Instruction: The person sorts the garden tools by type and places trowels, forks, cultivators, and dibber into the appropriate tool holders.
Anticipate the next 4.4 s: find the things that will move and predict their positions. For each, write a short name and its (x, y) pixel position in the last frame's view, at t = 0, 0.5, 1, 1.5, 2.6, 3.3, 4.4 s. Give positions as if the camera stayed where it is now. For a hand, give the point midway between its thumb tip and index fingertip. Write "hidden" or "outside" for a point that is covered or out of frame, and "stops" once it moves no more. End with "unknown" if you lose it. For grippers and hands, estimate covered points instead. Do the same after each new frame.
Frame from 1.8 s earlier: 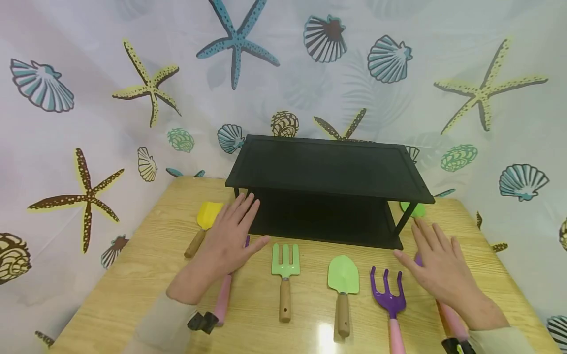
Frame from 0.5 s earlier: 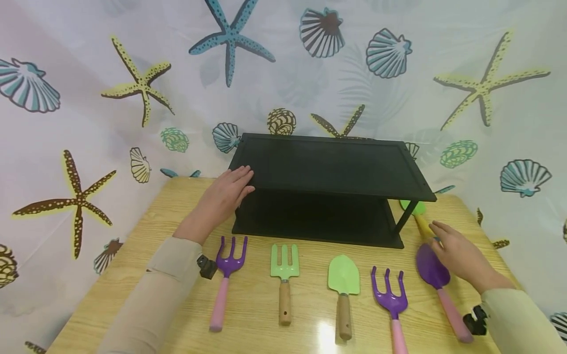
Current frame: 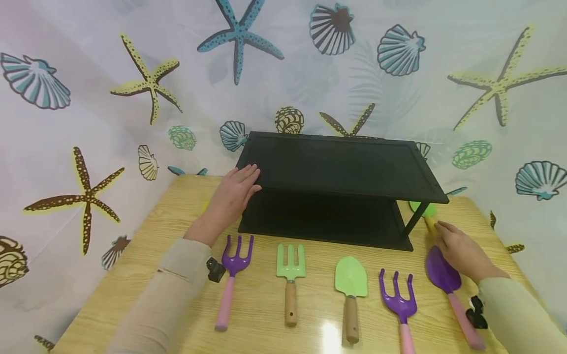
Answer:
bright green trowel with yellow and blue handle: (429, 220) (429, 220) (428, 219) (428, 220) (444, 212) (459, 201) (430, 168)
right hand: (428, 229) (424, 226) (426, 227) (430, 225) (441, 220) (461, 213) (434, 181)

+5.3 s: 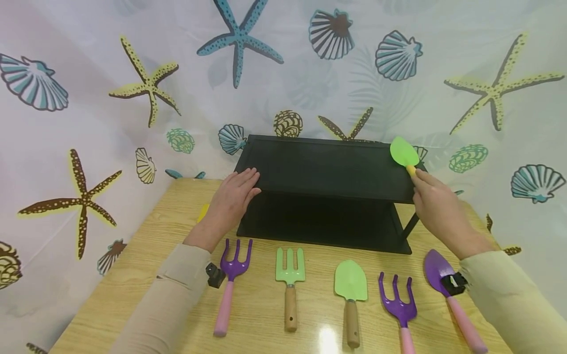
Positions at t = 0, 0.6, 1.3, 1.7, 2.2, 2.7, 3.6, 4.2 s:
right hand: (408, 181) (407, 184) (441, 200) (454, 216) (459, 241) (459, 265) (446, 296) (444, 301)

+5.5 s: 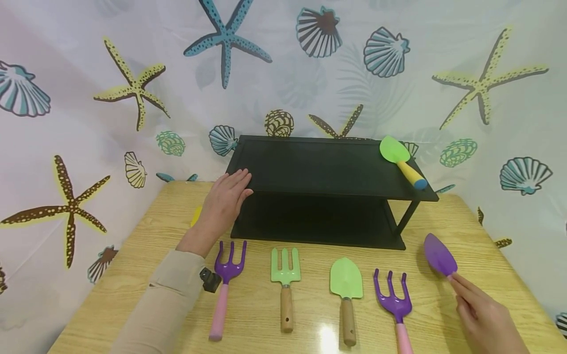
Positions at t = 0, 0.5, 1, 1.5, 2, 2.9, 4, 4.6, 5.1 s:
purple trowel with pink handle: (450, 277) (456, 262) (463, 245) (468, 226) (463, 198) (408, 173) (361, 166) (354, 164) (354, 163)
right hand: (446, 280) (452, 265) (458, 250) (462, 234) (459, 208) (406, 183) (355, 170) (348, 173) (342, 169)

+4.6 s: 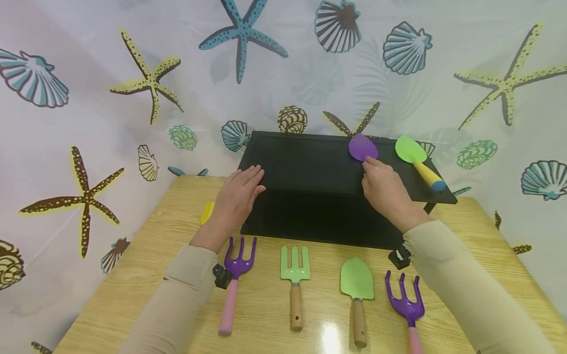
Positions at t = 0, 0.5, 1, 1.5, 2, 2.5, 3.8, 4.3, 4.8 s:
right hand: (362, 172) (356, 168) (365, 170) (380, 179) (399, 201) (418, 223) (423, 285) (410, 306) (404, 323)

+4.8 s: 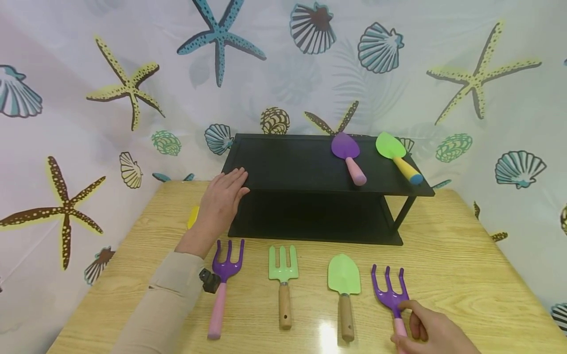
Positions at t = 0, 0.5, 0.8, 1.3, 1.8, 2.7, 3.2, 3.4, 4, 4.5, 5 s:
purple bent-pronged cultivator with pink handle: (397, 316) (397, 313) (395, 302) (394, 290) (393, 290) (397, 288) (397, 281) (396, 272) (390, 245) (384, 232) (376, 223)
right hand: (390, 315) (387, 312) (390, 304) (389, 288) (385, 306) (398, 299) (399, 294) (399, 285) (391, 255) (383, 242) (373, 232)

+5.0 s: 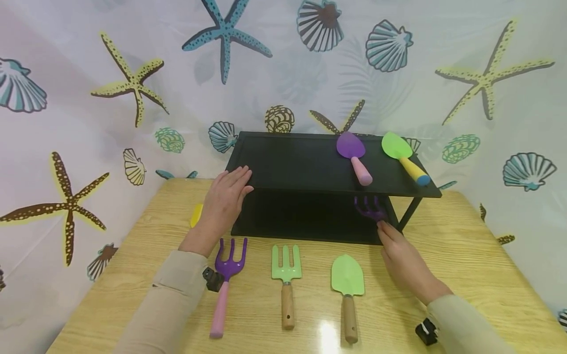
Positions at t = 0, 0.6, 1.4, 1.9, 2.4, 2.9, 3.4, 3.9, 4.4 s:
right hand: (378, 233) (374, 229) (366, 227) (369, 228) (372, 249) (360, 274) (343, 298) (334, 306) (347, 302)

